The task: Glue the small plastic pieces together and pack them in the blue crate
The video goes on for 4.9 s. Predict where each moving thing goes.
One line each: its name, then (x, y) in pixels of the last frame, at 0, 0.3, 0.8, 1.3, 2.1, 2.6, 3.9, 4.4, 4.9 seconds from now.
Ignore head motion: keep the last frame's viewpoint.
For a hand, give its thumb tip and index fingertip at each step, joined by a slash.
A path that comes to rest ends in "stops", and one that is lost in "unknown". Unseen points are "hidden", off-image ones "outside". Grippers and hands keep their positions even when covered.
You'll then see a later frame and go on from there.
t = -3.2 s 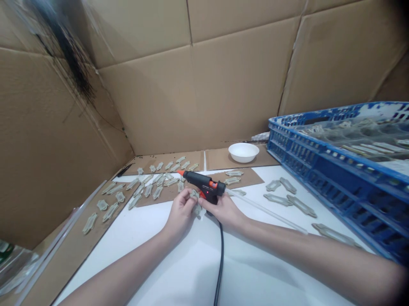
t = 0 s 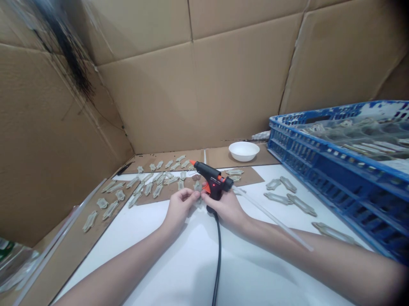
black and orange hot glue gun: (212, 178) (212, 178) (211, 179) (210, 179) (213, 175) (218, 171) (228, 163) (239, 161) (261, 151)
small grey-green plastic piece: (199, 198) (200, 198) (199, 198) (199, 198) (197, 192) (194, 189) (129, 169) (129, 172) (128, 174)
left hand: (201, 192)/(197, 199) (201, 193)/(196, 200) (199, 195)/(196, 200) (199, 195)/(195, 200) (198, 193)/(195, 199) (195, 190)/(193, 198) (132, 168)/(127, 170) (163, 156)/(162, 159) (234, 184)/(231, 181)
right hand: (204, 192)/(203, 188) (204, 194)/(202, 190) (204, 196)/(202, 191) (205, 196)/(202, 191) (206, 192)/(202, 186) (206, 187)/(208, 183) (216, 177)/(218, 177) (225, 172)/(227, 175) (246, 157)/(248, 157)

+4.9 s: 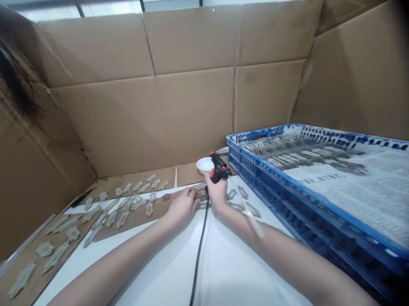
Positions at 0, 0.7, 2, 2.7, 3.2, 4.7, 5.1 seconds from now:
black and orange hot glue gun: (219, 167) (199, 176) (170, 233) (169, 235) (170, 237) (173, 206) (174, 206)
small grey-green plastic piece: hidden (160, 208) (129, 224) (129, 223) (129, 224) (113, 219) (125, 218)
left hand: (199, 199)/(198, 197) (165, 210)/(164, 208) (140, 223)/(141, 210) (141, 224)/(142, 214) (142, 225)/(142, 216) (128, 218)/(129, 219) (136, 217)/(134, 226)
right hand: (207, 174)/(210, 174) (188, 188)/(191, 186) (174, 240)/(170, 233) (173, 240)/(173, 236) (172, 241)/(178, 238) (171, 207)/(172, 221) (173, 210)/(178, 226)

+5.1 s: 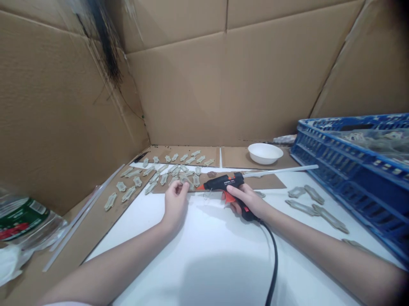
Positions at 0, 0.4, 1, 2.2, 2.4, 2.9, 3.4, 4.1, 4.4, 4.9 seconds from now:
black and orange hot glue gun: (227, 184) (227, 185) (225, 184) (225, 186) (225, 185) (225, 185) (225, 184) (239, 175) (243, 173) (255, 166)
small grey-green plastic piece: (185, 180) (191, 184) (191, 185) (194, 186) stops
left hand: (188, 183)/(186, 190) (193, 186)/(190, 194) stops
right hand: (227, 187)/(229, 204) (225, 187)/(236, 206) (225, 188)/(233, 204) (221, 188)/(230, 200) (221, 188)/(232, 201) (221, 188)/(231, 202) (223, 186)/(228, 199) (236, 178)/(229, 186) (239, 177)/(233, 183) (251, 171)/(242, 175)

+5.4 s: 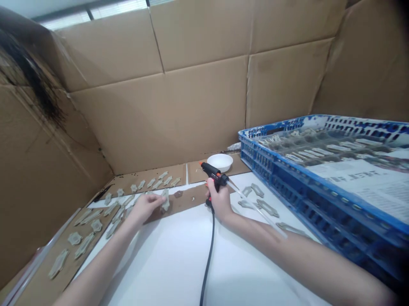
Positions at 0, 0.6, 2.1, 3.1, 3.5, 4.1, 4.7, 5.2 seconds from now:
black and orange hot glue gun: (215, 176) (218, 169) (194, 214) (188, 226) (188, 227) (188, 228) (190, 227) (191, 226)
small grey-green plastic piece: (165, 201) (180, 172) (177, 176) stops
small grey-green plastic piece: (213, 207) (213, 207) (162, 217) stops
left hand: (168, 198)/(163, 206) (181, 170)/(178, 172) (168, 216)/(165, 218) (168, 216)/(166, 222) (168, 218)/(164, 222) stops
right hand: (210, 180)/(206, 186) (214, 175)/(210, 180) (199, 218)/(196, 212) (195, 226)/(194, 223) (194, 227)/(194, 224) (193, 231)/(197, 224) (195, 228)/(201, 225) (195, 226)/(201, 224)

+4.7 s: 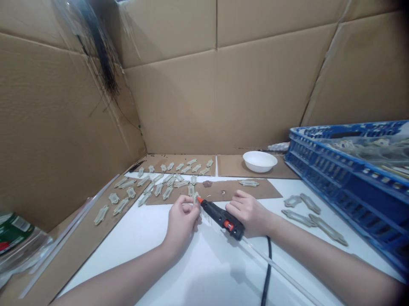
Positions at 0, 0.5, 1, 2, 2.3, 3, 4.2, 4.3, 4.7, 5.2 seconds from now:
black and orange hot glue gun: (222, 218) (223, 218) (223, 217) (223, 191) (225, 189) (224, 190) stops
small grey-green plastic piece: (196, 200) (196, 199) (196, 199) (177, 186) (183, 189) (191, 192) stops
left hand: (201, 203)/(195, 207) (201, 204)/(195, 206) (200, 202)/(194, 205) (178, 189)/(177, 193) (185, 191)/(182, 196) (194, 194)/(190, 198) (196, 197)/(195, 199) stops
right hand: (228, 221)/(235, 220) (229, 220)/(235, 219) (229, 219)/(232, 217) (224, 189)/(220, 207) (225, 188)/(220, 206) (223, 188)/(228, 208) (221, 192)/(230, 211) stops

